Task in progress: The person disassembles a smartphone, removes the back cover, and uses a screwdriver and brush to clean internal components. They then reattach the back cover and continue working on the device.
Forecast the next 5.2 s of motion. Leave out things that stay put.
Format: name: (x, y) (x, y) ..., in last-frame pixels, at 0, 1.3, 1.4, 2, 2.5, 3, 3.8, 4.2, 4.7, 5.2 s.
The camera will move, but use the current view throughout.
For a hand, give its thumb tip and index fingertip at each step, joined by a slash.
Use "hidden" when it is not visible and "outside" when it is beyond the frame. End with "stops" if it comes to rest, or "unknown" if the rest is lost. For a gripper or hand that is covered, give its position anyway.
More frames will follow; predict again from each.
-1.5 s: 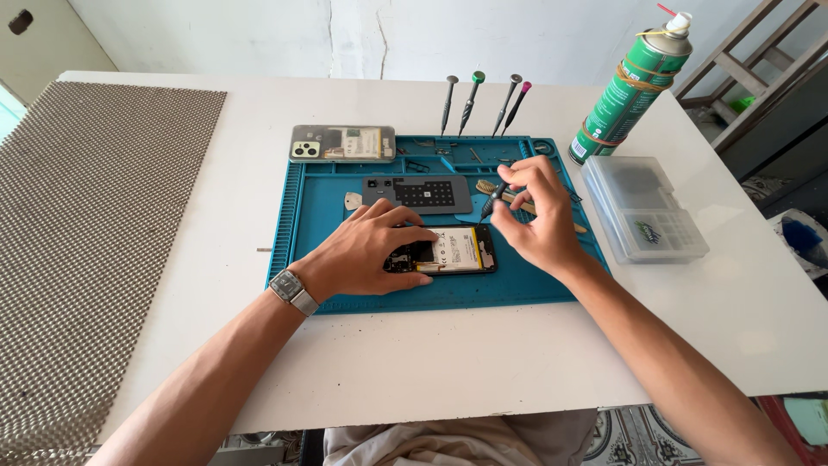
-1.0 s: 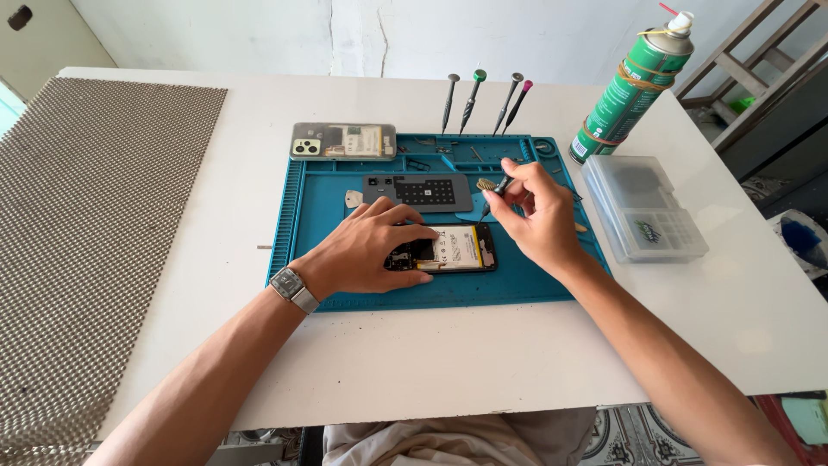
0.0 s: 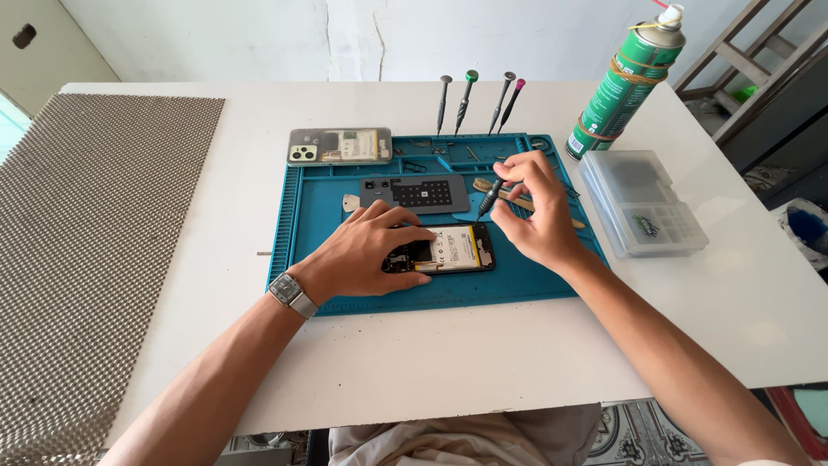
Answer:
right hand: (492, 201)/(498, 178) (477, 196)/(494, 173) (482, 195)/(495, 171) (476, 204)/(492, 172) (479, 199)/(496, 169) (475, 206)/(486, 173) (480, 206)/(491, 172) (483, 207)/(494, 172) (477, 202)/(493, 172) (484, 208)/(490, 171)

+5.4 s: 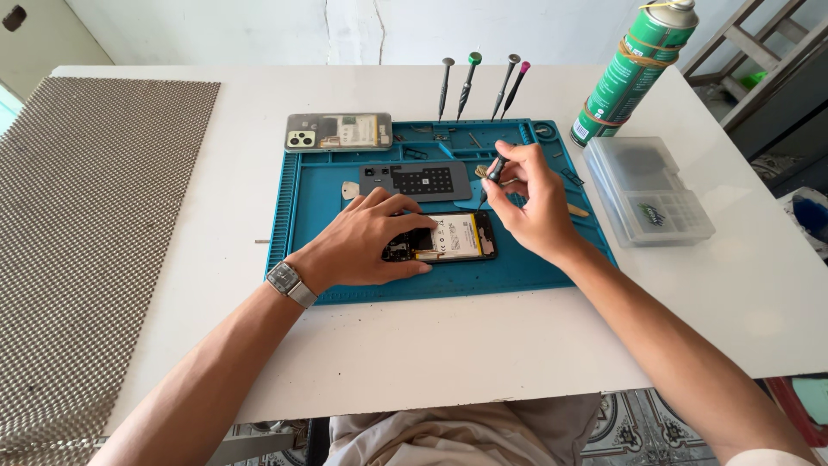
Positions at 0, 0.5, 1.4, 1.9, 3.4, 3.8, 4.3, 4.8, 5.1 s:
black precision screwdriver: (494, 175) (499, 174) (495, 177) (493, 176) (493, 177) (505, 167) (541, 177) (528, 177) (511, 195)
wooden toothbrush: (524, 189) (524, 189) (524, 189) (524, 189) (524, 189) (524, 189) (520, 188) (514, 181) (495, 205)
opened smartphone with exposed battery: (437, 237) (437, 237) (437, 237) (437, 237) (437, 237) (437, 237) (437, 237) (431, 240) (417, 233)
left hand: (424, 271)/(428, 227) (426, 271)/(428, 227) (424, 271)/(428, 226) (425, 271)/(429, 226) (423, 273)/(427, 227) (425, 272)/(427, 226) (424, 272)/(426, 227) (419, 272)/(424, 220) (405, 267)/(407, 204)
right hand: (487, 184)/(496, 150) (498, 180)/(509, 144) (492, 184)/(502, 151) (489, 185)/(500, 151) (488, 182)/(495, 151) (503, 170)/(518, 139) (525, 184)/(540, 180) (523, 185)/(528, 183) (498, 200)/(510, 205)

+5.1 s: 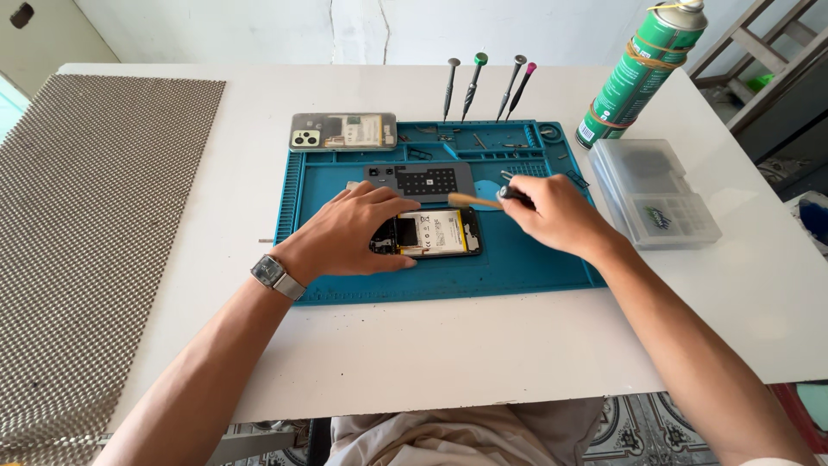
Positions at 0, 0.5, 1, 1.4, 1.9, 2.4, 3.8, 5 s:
black precision screwdriver: (516, 195) (516, 196) (473, 211) (465, 214) (518, 199) (495, 217) stops
wooden toothbrush: (501, 206) (502, 204) (459, 214) (450, 215) (501, 208) (477, 226) (482, 218) (480, 225)
opened smartphone with exposed battery: (422, 233) (421, 232) (435, 236) (442, 236) (430, 236) (432, 238) (437, 244) (437, 244)
left hand: (409, 266)/(412, 204) (400, 275)/(386, 203) (405, 269)/(389, 209) (415, 272)/(398, 208) (397, 271)/(378, 215) (403, 274)/(381, 213) (386, 206)/(374, 169) (382, 180)/(381, 152)
right hand: (504, 201)/(515, 206) (501, 199)/(508, 201) (466, 219)/(474, 215) (459, 221)/(468, 218) (499, 206)/(514, 207) (478, 224)/(486, 226) (483, 214)/(499, 221) (479, 221)/(494, 225)

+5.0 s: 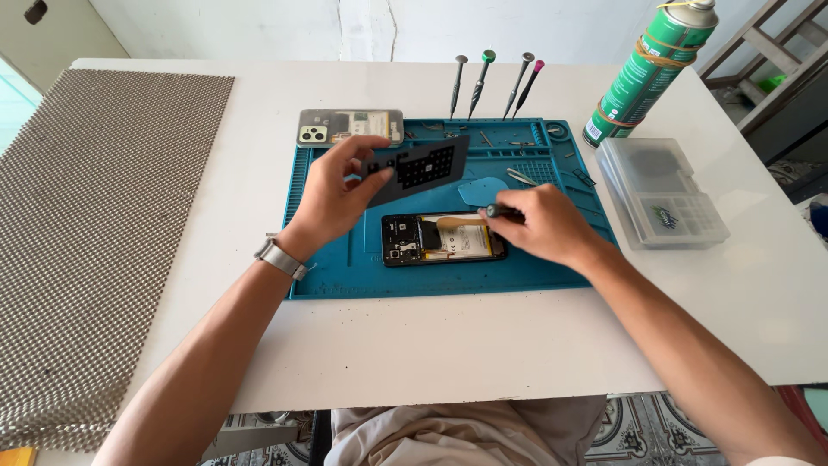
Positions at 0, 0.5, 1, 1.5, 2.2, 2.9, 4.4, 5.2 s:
black precision screwdriver: (503, 212) (504, 209) (504, 195) (520, 191) (540, 176) (567, 136) (550, 163) (553, 166)
wooden toothbrush: (486, 221) (484, 219) (485, 196) (498, 198) (523, 192) (551, 156) (489, 199) (489, 199)
gray phone back cover: (414, 170) (435, 202) (436, 208) (434, 209) (436, 210) (422, 197) stops
left hand: (388, 176)/(388, 148) (398, 190)/(401, 177) (406, 196)/(404, 183) (406, 195)/(404, 183) (404, 197)/(405, 184) (385, 181)/(388, 170) stops
right hand: (485, 218)/(500, 221) (479, 217)/(500, 224) (484, 198)/(507, 203) (493, 196)/(519, 208) (529, 184)/(538, 192) (561, 134)/(546, 169) (531, 156)/(531, 176) (532, 173)/(535, 190)

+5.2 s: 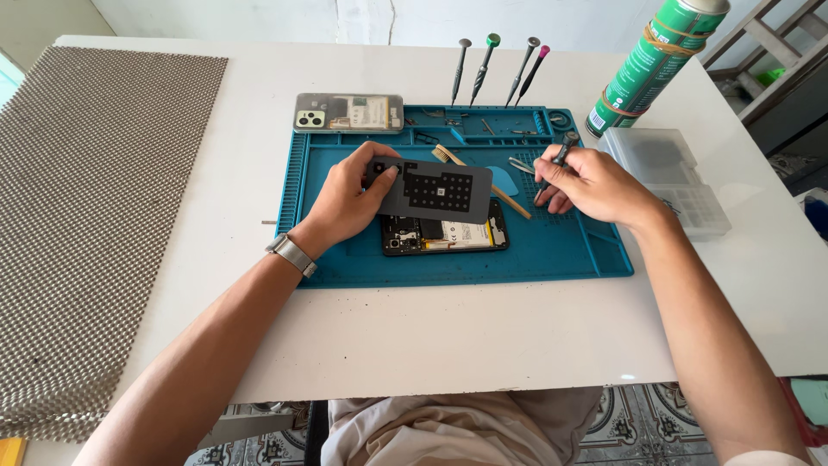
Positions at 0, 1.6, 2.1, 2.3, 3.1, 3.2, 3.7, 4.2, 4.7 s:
black precision screwdriver: (560, 157) (575, 178) (585, 166) (596, 160) (590, 161) (587, 162) (603, 155) (525, 203) (550, 159)
right hand: (539, 164)/(540, 181) (540, 180)/(568, 176) (556, 162)/(554, 161) (560, 154)/(546, 173) (556, 158)/(541, 178) (553, 161)/(537, 174) (563, 143)/(544, 152) (495, 204)/(530, 212) (525, 157)/(532, 184)

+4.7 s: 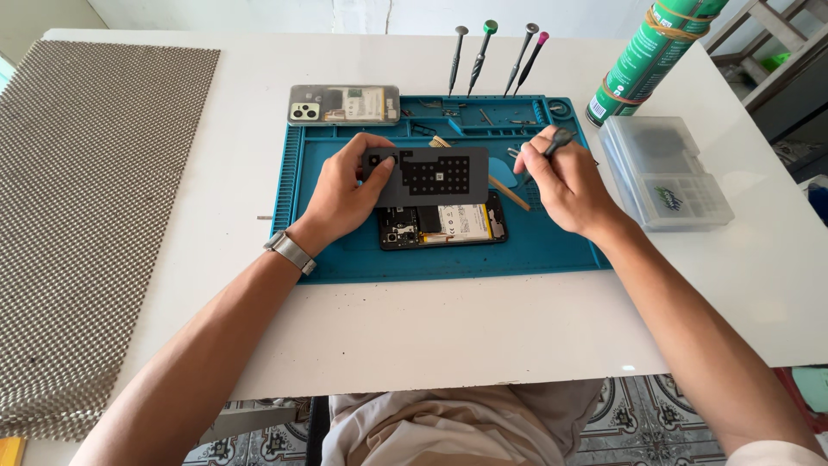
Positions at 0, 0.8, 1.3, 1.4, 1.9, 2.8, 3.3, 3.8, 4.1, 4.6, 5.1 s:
black precision screwdriver: (550, 149) (520, 174) (520, 175) (520, 175) (542, 156) (530, 169) (526, 164) (512, 209) (515, 219) (519, 210) (518, 210)
wooden toothbrush: (493, 181) (493, 181) (493, 181) (493, 181) (516, 174) (504, 160) (482, 143) (455, 177) (454, 191) (463, 174) (465, 169)
gray phone back cover: (426, 175) (421, 167) (421, 166) (421, 166) (418, 164) (357, 154) (371, 176) (370, 184) (371, 187) (376, 196) (375, 197)
left hand: (390, 163)/(390, 151) (386, 159)/(384, 146) (387, 159)/(385, 147) (387, 159)/(386, 146) (394, 161)/(380, 137) (335, 110)/(342, 117) (378, 139)/(370, 129) (371, 139)/(372, 139) (373, 142)/(375, 138) (391, 154)/(396, 157) (393, 155)/(398, 160)
right hand: (525, 147)/(532, 175) (497, 180)/(504, 190) (494, 181)/(504, 191) (495, 181)/(505, 192) (522, 157)/(518, 166) (521, 175)/(532, 166) (503, 172)/(518, 163) (493, 208)/(460, 183) (486, 217)/(458, 199) (499, 204)/(464, 182) (486, 200)/(468, 185)

